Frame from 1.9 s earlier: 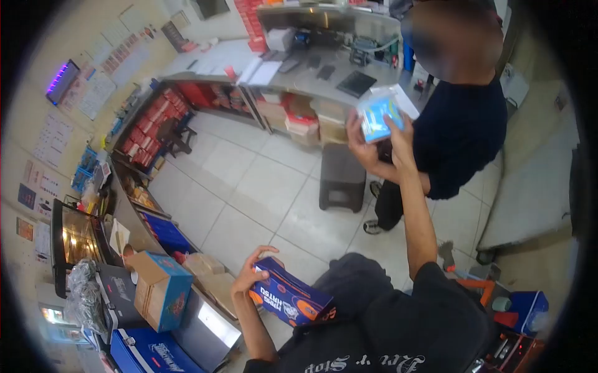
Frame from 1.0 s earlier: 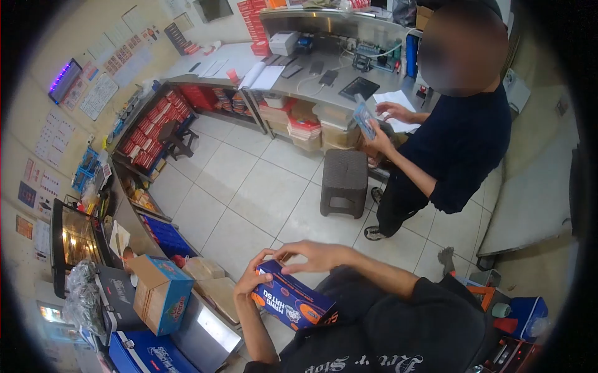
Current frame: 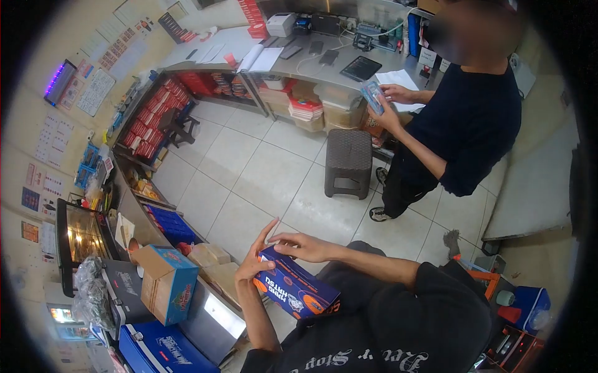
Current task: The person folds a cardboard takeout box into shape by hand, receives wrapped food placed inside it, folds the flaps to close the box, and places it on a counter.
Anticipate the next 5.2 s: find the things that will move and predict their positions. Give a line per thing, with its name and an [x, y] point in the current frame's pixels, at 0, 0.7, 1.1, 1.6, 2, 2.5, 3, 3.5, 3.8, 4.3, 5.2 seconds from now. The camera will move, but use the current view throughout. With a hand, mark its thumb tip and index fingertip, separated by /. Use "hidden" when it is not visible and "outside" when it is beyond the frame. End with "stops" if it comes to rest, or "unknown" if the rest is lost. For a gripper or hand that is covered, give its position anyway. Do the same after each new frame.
purple and orange cardboard takeout box: [296, 285] [296, 287] [298, 286] [297, 286] [297, 287] [283, 274] [311, 269] [311, 283] [308, 293] [304, 299] [307, 301]
left hand: [276, 265]/[276, 221] [280, 266]/[280, 220] [279, 268]/[281, 224] [280, 268]/[283, 225] [280, 269]/[283, 225] [259, 267]/[245, 230] [240, 283]/[273, 258] [299, 280]/[326, 251] [294, 278]/[324, 261] [296, 284]/[314, 277] [301, 282]/[317, 279]
right hand: [276, 249]/[270, 243] [274, 245]/[277, 248] [277, 250]/[280, 249] [279, 250]/[277, 250] [279, 249]/[278, 248] [305, 261]/[290, 250] [332, 266]/[321, 230] [334, 284]/[319, 249] [333, 294]/[313, 277] [329, 294]/[321, 283] [315, 287]/[320, 282]

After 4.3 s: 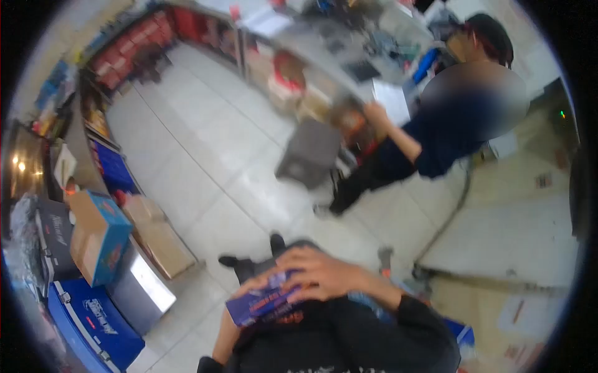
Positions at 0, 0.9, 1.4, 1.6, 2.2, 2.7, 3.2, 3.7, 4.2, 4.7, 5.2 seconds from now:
purple and orange cardboard takeout box: [263, 300] [264, 301] [274, 301] [275, 307] [269, 297] [281, 291] [281, 282] [252, 244] [253, 256] [274, 270] [276, 268]
white wrapped food bundle: hidden hidden hidden hidden hidden [278, 289] [270, 271] [276, 272] [284, 272] [292, 272] [282, 272]
left hand: [255, 282]/[272, 274] [256, 276]/[271, 274] [273, 279]/[292, 270] [268, 282]/[289, 270] [265, 273]/[284, 262] [261, 254]/[278, 256] [239, 241]/[253, 245] [226, 226]/[257, 224] [237, 231]/[266, 232] [259, 221]/[280, 229] [249, 220]/[271, 228]
right hand: [295, 301]/[288, 287] [287, 294]/[288, 286] [296, 295]/[295, 287] [291, 301]/[296, 291] [283, 284]/[290, 278] [316, 306]/[307, 296] [321, 279]/[303, 277] [366, 89]/[355, 70] [254, 225]/[248, 221] [299, 273]/[269, 259] [284, 266]/[267, 241]

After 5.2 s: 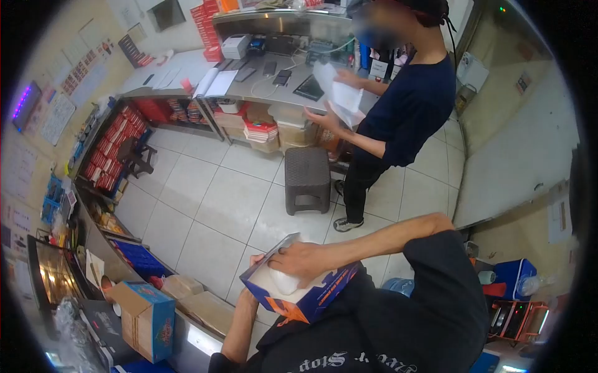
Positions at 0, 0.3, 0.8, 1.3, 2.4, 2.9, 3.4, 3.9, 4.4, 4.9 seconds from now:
purple and orange cardboard takeout box: [299, 287] [304, 291] [282, 281] [239, 286] [229, 290] [226, 302] [214, 292] [255, 270] [258, 284] [242, 267]
white wrapped food bundle: [285, 281] [302, 289] [314, 207] [345, 139] [348, 139] [342, 139] [352, 98] hidden hidden hidden
left hand: [261, 256]/[283, 256] [263, 267]/[284, 261] [241, 274]/[264, 262] [222, 293]/[241, 270] [217, 296]/[227, 275] [217, 306]/[226, 286] [203, 312]/[202, 290] [262, 277]/[235, 265] [257, 290]/[244, 285] [235, 280]/[238, 277]
right hand: [301, 281]/[278, 266] [314, 286]/[293, 279] [315, 202]/[307, 195] [352, 127]/[343, 130] [353, 128]/[346, 133] [347, 128]/[347, 130] [317, 144]/[317, 134] [256, 280]/[247, 253] [281, 303]/[257, 273] [256, 281]/[251, 256]

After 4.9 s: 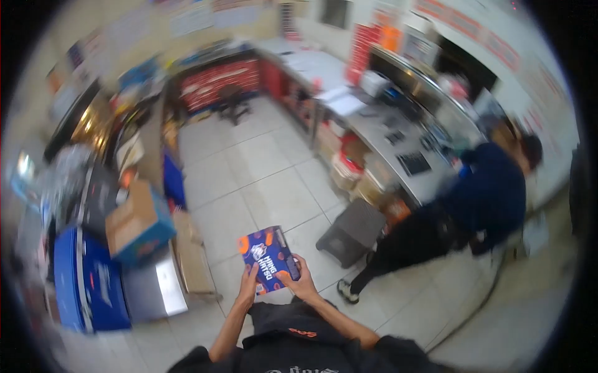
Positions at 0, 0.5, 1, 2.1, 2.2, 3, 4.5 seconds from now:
purple and orange cardboard takeout box: [268, 259] [238, 276] [232, 275] [285, 237] [244, 232] outside hidden
left hand: [252, 264]/[254, 263] [232, 293]/[236, 287] [223, 287]/[206, 282] [184, 262]/[177, 258] [160, 282]/[160, 280] outside unknown
right hand: [275, 279]/[285, 257] [267, 286]/[259, 274] [248, 274]/[246, 274] [302, 242]/[293, 244] [262, 235]/[257, 237] [103, 362]/[103, 355] unknown

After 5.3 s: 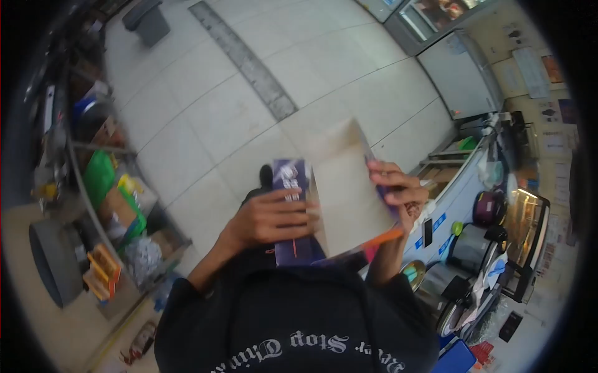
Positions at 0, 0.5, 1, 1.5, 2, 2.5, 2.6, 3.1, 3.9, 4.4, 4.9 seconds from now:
purple and orange cardboard takeout box: [338, 203] [416, 74] [462, 55] [465, 48] [452, 43] [450, 41] [451, 42] [451, 47] [443, 48] [455, 28] [460, 30]
left hand: [300, 230]/[313, 226] [393, 71]/[402, 75] [437, 43]/[451, 44] [478, 52]/[474, 66] [465, 53]/[464, 56] [459, 44]/[463, 49] [459, 43]/[462, 46] [459, 42]/[459, 46] [437, 38]/[438, 43] [452, 26]/[454, 34] [454, 29]/[458, 30]
right hand: [402, 215]/[386, 203] [469, 121]/[445, 98] [501, 100]/[486, 82] [498, 84]/[489, 71] [463, 59]/[463, 62] [458, 52]/[464, 71] [465, 47]/[463, 72] [449, 52]/[453, 66] [450, 56]/[452, 64] [457, 25]/[458, 28] [463, 28]/[465, 32]

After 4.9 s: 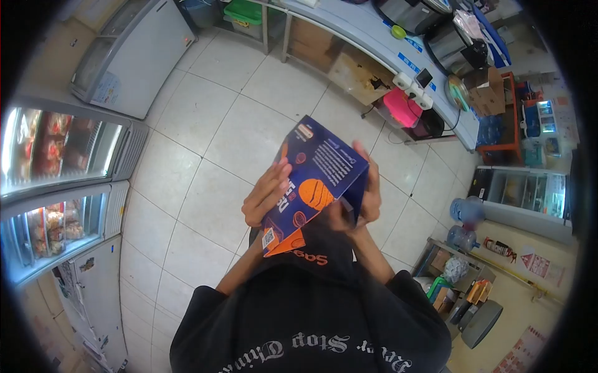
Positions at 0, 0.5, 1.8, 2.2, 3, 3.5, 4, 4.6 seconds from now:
purple and orange cardboard takeout box: [313, 185] [313, 157] [371, 120] [423, 95] [384, 115] [379, 102] [382, 93] [378, 86]
left hand: [296, 189]/[292, 179] [311, 190]/[297, 164] [363, 98]/[359, 106] [421, 81]/[416, 85] [376, 106]/[384, 115] [387, 90]/[398, 87] [386, 80]/[391, 80] [386, 77]/[393, 79]
right hand: [324, 189]/[344, 185] [299, 187]/[339, 156] [381, 120]/[388, 113] [432, 99]/[435, 99] [385, 112]/[382, 117] [372, 110]/[378, 109] [375, 100]/[384, 99] [370, 94]/[374, 92]

